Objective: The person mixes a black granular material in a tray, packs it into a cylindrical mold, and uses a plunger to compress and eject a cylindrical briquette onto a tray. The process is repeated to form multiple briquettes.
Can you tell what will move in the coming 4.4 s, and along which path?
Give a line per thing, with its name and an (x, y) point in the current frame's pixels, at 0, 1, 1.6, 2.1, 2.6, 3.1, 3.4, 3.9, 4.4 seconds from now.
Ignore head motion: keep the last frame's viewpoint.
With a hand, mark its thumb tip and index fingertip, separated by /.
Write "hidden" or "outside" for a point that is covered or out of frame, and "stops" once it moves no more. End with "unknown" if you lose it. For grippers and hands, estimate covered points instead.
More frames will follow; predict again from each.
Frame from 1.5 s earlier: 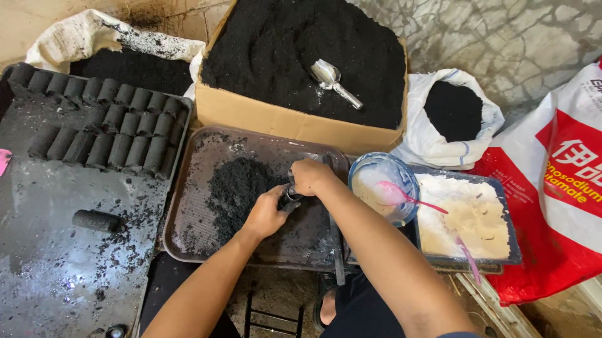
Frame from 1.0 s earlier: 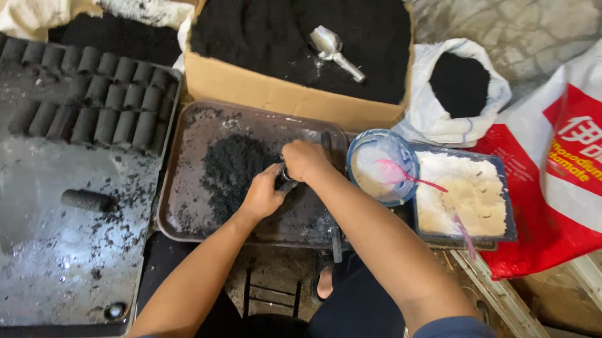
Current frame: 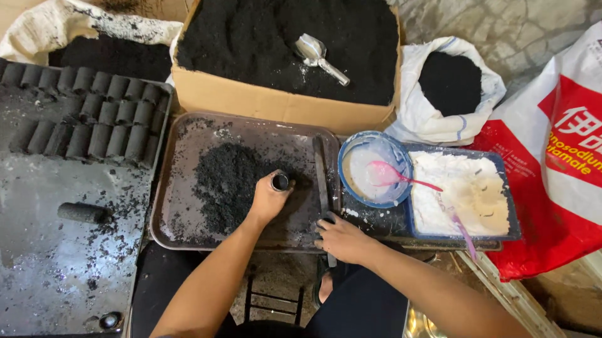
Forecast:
long gray plunger rod: (325, 200) (328, 157) (349, 127) (288, 115) (297, 118) (289, 94) (271, 80) (254, 72) (256, 102)
right hand: (319, 237)/(325, 242) (333, 150)/(336, 148) (391, 118)/(379, 149) (353, 129)/(335, 145) (351, 123)/(332, 133) (344, 104)/(333, 123) (307, 111)/(319, 103) (289, 123)/(302, 100) (298, 122)/(312, 106)

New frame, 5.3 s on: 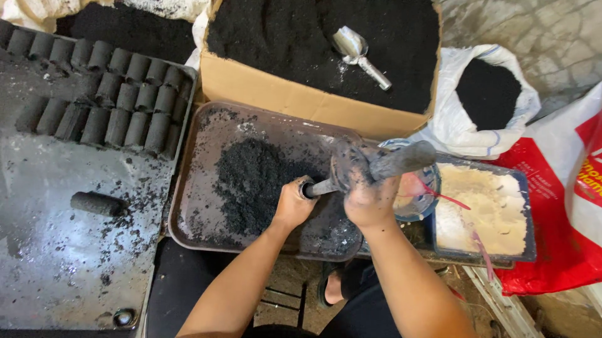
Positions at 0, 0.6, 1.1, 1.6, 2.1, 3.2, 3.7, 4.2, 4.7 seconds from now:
long gray plunger rod: (365, 174) (368, 160) (366, 159) (413, 181) (466, 203) (402, 205) (391, 184) (381, 168) (358, 167)
right hand: (349, 161)/(372, 145) (375, 146)/(375, 133) (403, 141)/(380, 134) (453, 171)/(421, 170) (500, 180)/(473, 205) (418, 195)/(404, 188) (385, 185)/(388, 170) (359, 175)/(395, 165) (340, 172)/(390, 176)

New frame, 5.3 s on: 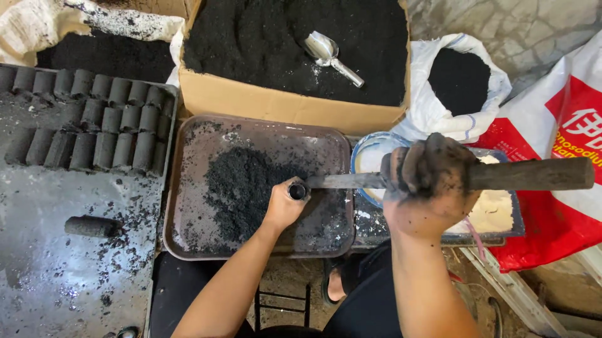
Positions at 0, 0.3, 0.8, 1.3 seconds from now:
long gray plunger rod: (440, 177) (399, 189) (356, 164) (335, 154)
right hand: (486, 166)/(432, 174) (416, 171)/(395, 185) (352, 149)/(349, 155) (320, 142)/(327, 141)

